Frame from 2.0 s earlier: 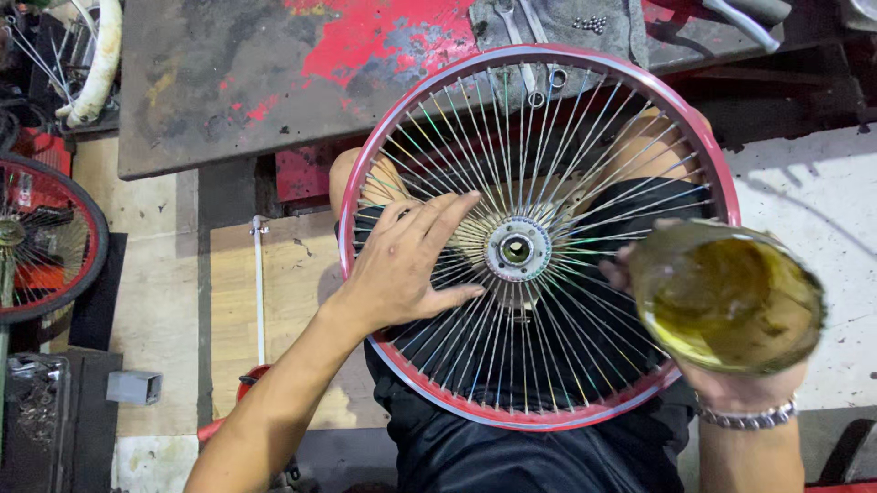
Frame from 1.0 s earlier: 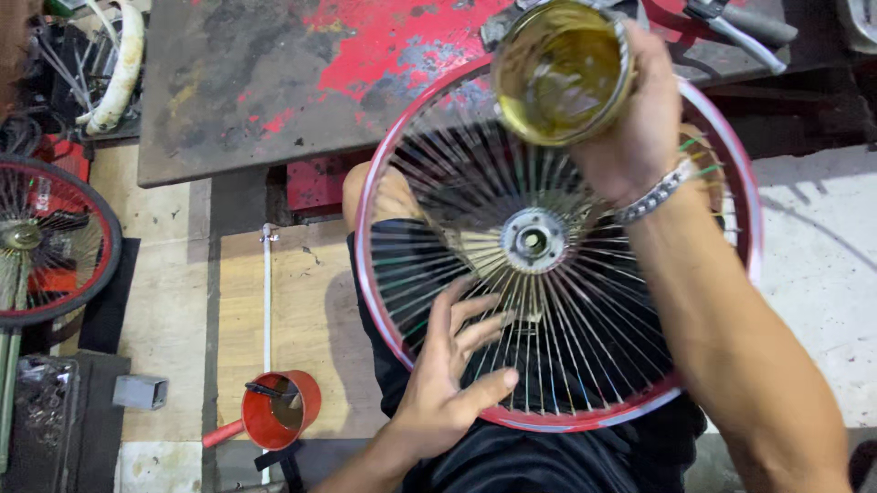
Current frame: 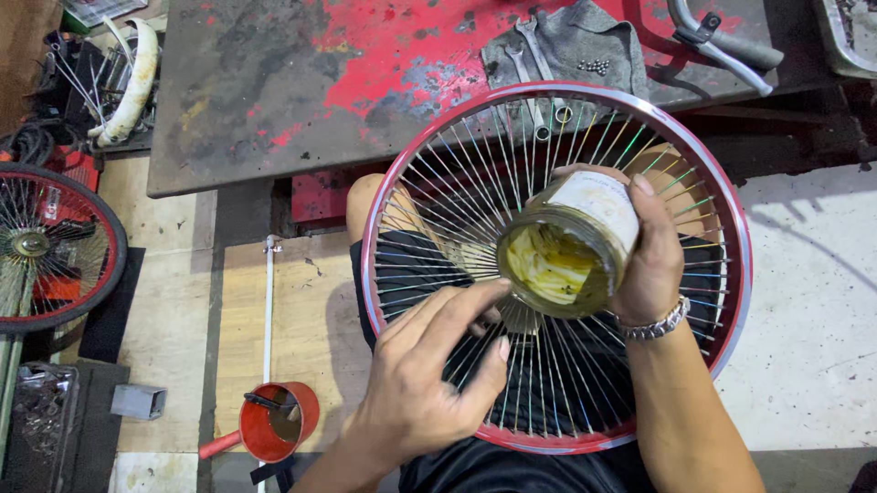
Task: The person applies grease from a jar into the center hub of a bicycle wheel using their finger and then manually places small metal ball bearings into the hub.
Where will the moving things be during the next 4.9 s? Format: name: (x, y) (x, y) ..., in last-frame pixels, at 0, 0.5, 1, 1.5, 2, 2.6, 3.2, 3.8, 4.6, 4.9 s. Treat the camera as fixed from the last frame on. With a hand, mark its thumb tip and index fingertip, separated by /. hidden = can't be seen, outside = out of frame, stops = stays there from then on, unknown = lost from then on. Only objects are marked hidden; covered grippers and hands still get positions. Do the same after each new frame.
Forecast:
red-rimmed spoked bicycle wheel: (548, 267) (548, 267) (548, 267) (548, 267) (548, 267) (548, 267) (548, 267) (544, 275) (526, 234) (520, 266)
glass jar of yellow grease: (571, 241) (557, 240) (554, 247) (636, 210) (663, 208) (646, 212) (645, 213) (651, 203) (748, 330) (730, 235)
left hand: (500, 345)/(501, 281) (527, 332)/(523, 255) (531, 336)/(543, 257) (489, 325)/(531, 266) (487, 307)/(539, 277) (500, 306)/(529, 284) (505, 319)/(531, 288) (501, 327)/(529, 214) (498, 287)/(461, 172) (524, 333)/(438, 253)
right hand: (641, 176)/(563, 173) (628, 195)/(567, 171) (621, 199)/(567, 174) (734, 177)/(660, 153) (758, 180)/(680, 158) (741, 182)/(672, 156) (737, 187)/(675, 161) (743, 175)/(687, 159) (777, 290)/(680, 254) (797, 214)/(687, 187)

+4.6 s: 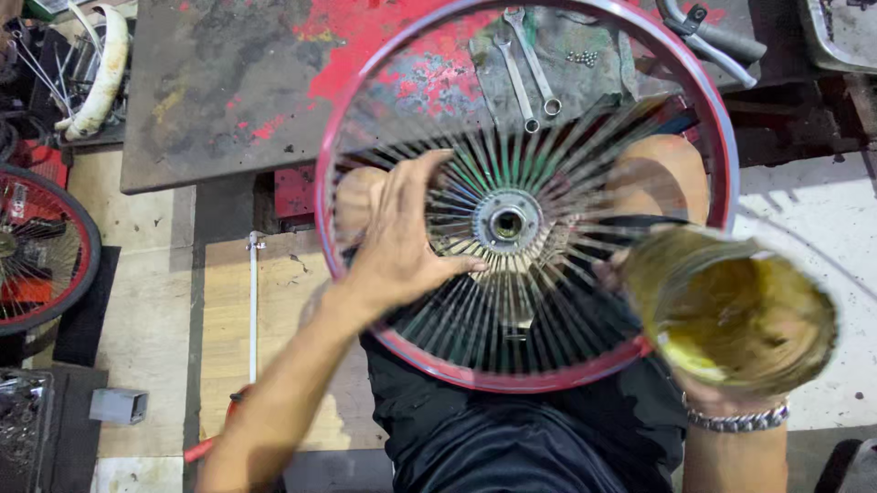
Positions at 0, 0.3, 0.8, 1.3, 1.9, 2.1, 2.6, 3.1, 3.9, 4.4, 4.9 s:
red-rimmed spoked bicycle wheel: (510, 218) (505, 252) (513, 261) stops
glass jar of yellow grease: (729, 308) (715, 216) (597, 243) (580, 261) (574, 268) (566, 270) (551, 274) (560, 264) (670, 258) (658, 256) (654, 253)
left hand: (483, 273)/(443, 154) (510, 318)/(421, 240) (496, 360)/(474, 309) (532, 370)/(512, 296) (560, 382)/(536, 270) (573, 372)/(534, 265) (571, 378)/(545, 284) (542, 372)/(572, 291) (473, 298)/(511, 262) (471, 304)/(507, 266) (478, 311)/(496, 270)
right hand: (758, 267)/(663, 234) (779, 191)/(670, 166) (670, 181)/(622, 166) (648, 195)/(582, 185) (654, 208)/(574, 191) (653, 214)/(571, 196) (641, 224)/(571, 199) (651, 216)/(581, 190) (740, 216)/(651, 195) (720, 219)/(635, 200) (719, 214)/(626, 205)

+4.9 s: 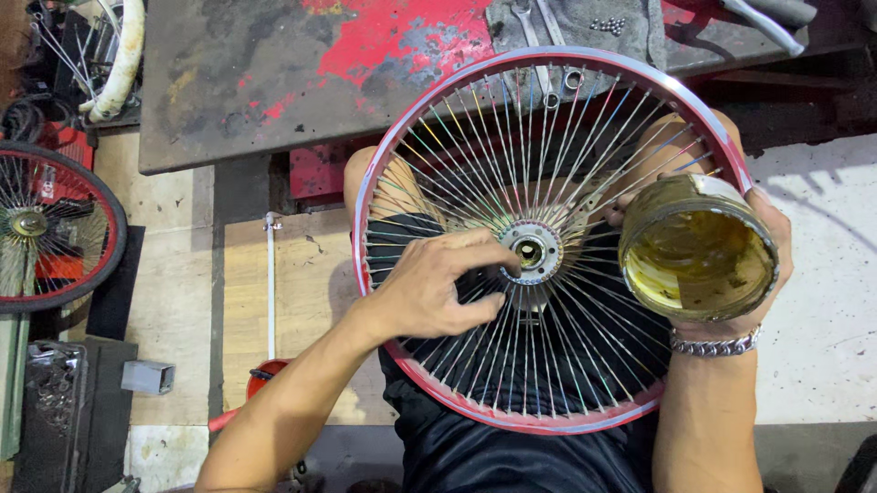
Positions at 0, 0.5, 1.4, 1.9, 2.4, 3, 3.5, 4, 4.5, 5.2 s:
red-rimmed spoked bicycle wheel: (530, 252) (530, 252) (530, 252) (530, 252) (574, 265) (515, 216) (409, 5) (401, 30) outside outside
glass jar of yellow grease: (696, 248) (698, 250) (664, 250) (371, 65) (277, 61) (240, 60) stops
pair of steel wrenches: (547, 45) (547, 45) (547, 45) (547, 45) (547, 45) (547, 45) (547, 45) (547, 45) (536, 31) (537, 66)
left hand: (498, 303)/(517, 261) (517, 316)/(528, 256) (592, 339)/(517, 210) (444, 122)/(298, 43) (318, 75)/(234, 74) (337, 261)/(306, 247) outside/(233, 34) (311, 32)/(261, 45) outside outside
right hand: (770, 200)/(662, 189) (769, 206)/(675, 184) (749, 210)/(677, 187) (832, 183)/(848, 149) (816, 250)/(793, 244) (757, 190)/(750, 179) outside (532, 27)/(565, 13) (540, 88)/(551, 43) (538, 108)/(551, 37)

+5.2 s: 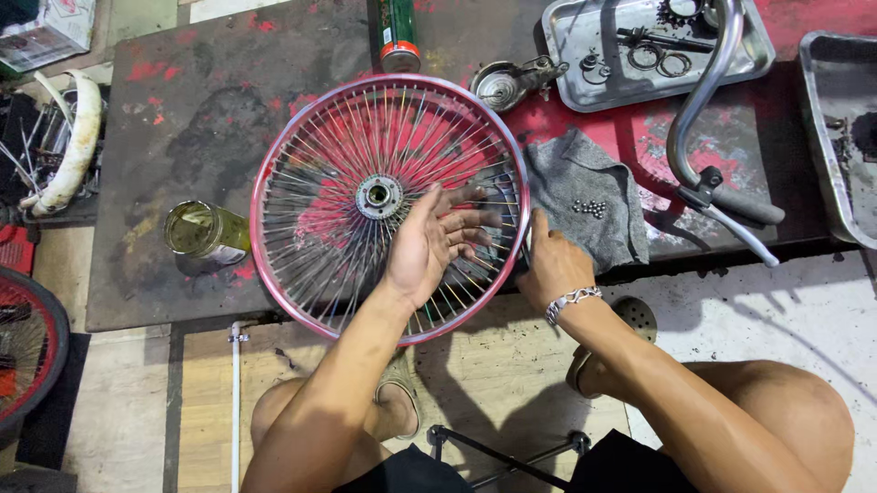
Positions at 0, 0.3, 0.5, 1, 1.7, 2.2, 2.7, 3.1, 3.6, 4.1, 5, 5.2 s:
pair of steel wrenches: (528, 236) (529, 227) (540, 215) (642, 187) (659, 197) stops
gray cloth rag: (581, 200) (581, 200) (581, 200) (581, 200) (581, 200) (562, 193) (570, 199) (558, 201) (556, 197) (556, 194) (566, 200) (570, 214)
left hand: (433, 186)/(484, 195) (436, 190)/(484, 198) (436, 193)/(483, 198) (468, 208)/(509, 217) (489, 234)/(537, 252) (503, 252)/(525, 248) (509, 250)/(558, 264) (553, 293)/(547, 255) (530, 313)/(545, 258) (484, 270)/(528, 243) (563, 299)/(560, 263) (542, 314)/(536, 276)
right hand: (528, 277)/(542, 209) (520, 268)/(556, 202) (536, 247)/(567, 211) (638, 216)/(657, 203) (549, 286)/(567, 238) (576, 238)/(565, 238) (542, 240)/(545, 228) (544, 229)/(545, 227) (542, 223)/(548, 226) (548, 233)/(542, 233) (599, 251)/(606, 235) (580, 245)/(593, 225)

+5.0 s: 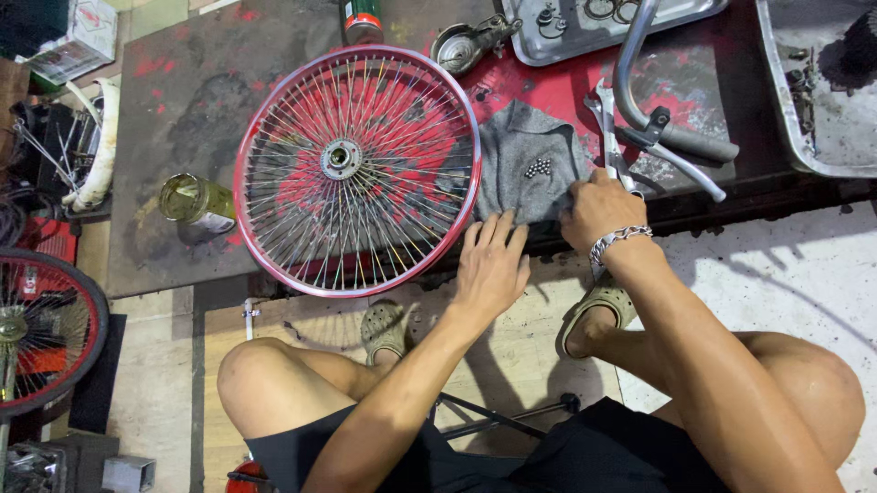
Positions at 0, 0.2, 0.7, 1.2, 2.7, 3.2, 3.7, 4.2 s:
red-rimmed spoked bicycle wheel: (344, 162) (344, 162) (340, 168) (341, 167) (378, 172) (376, 160) (389, 167) (396, 175)
left hand: (526, 259)/(522, 225) (500, 271)/(492, 236) (364, 218)/(308, 184) (368, 217)/(313, 197) (386, 233)/(349, 212) (386, 235)/(357, 205) (394, 241)/(366, 202) (468, 211)/(460, 187)
right hand: (563, 213)/(571, 198) (541, 206)/(554, 187) (428, 219)/(426, 168) (451, 223)/(456, 163) (461, 306)/(462, 292) (504, 445)/(502, 444) (512, 408)/(507, 406) (430, 314)/(433, 295)

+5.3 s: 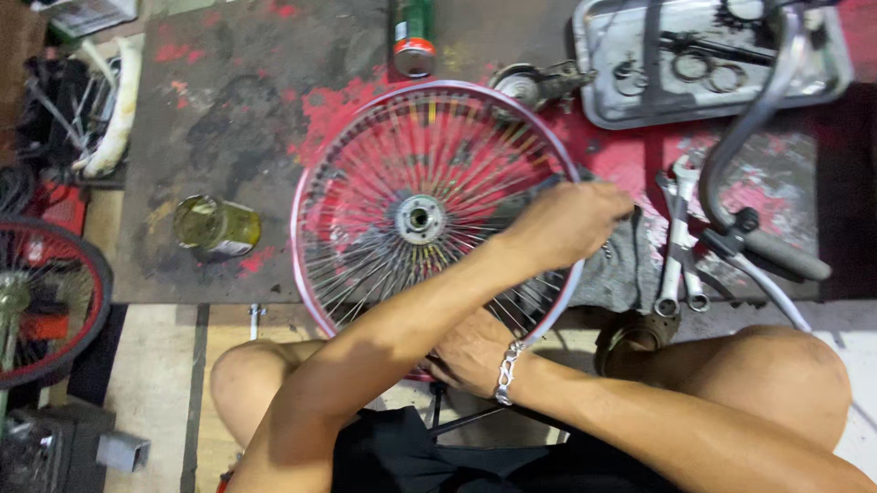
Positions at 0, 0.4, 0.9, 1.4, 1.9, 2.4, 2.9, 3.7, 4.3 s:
red-rimmed spoked bicycle wheel: (423, 220) (417, 240) stops
small steel ball bearings: (446, 219) (390, 217) (413, 241) (415, 240) (416, 238) (579, 256) (515, 242) (415, 220) (413, 248)
left hand: (605, 229)/(616, 212) (398, 222)/(401, 207) (411, 251)/(419, 234) (408, 252)/(421, 235) (406, 251)/(424, 231) (533, 271)/(532, 254) (616, 280)/(604, 277) (421, 231)/(418, 214) (411, 259)/(409, 244)
right hand: (427, 367)/(407, 323) (432, 341)/(424, 299) (438, 343)/(426, 300) (439, 345)/(428, 302) (440, 347)/(428, 301) (433, 357)/(425, 304) (431, 359)/(410, 299) (431, 340)/(431, 301) (459, 324)/(453, 293)

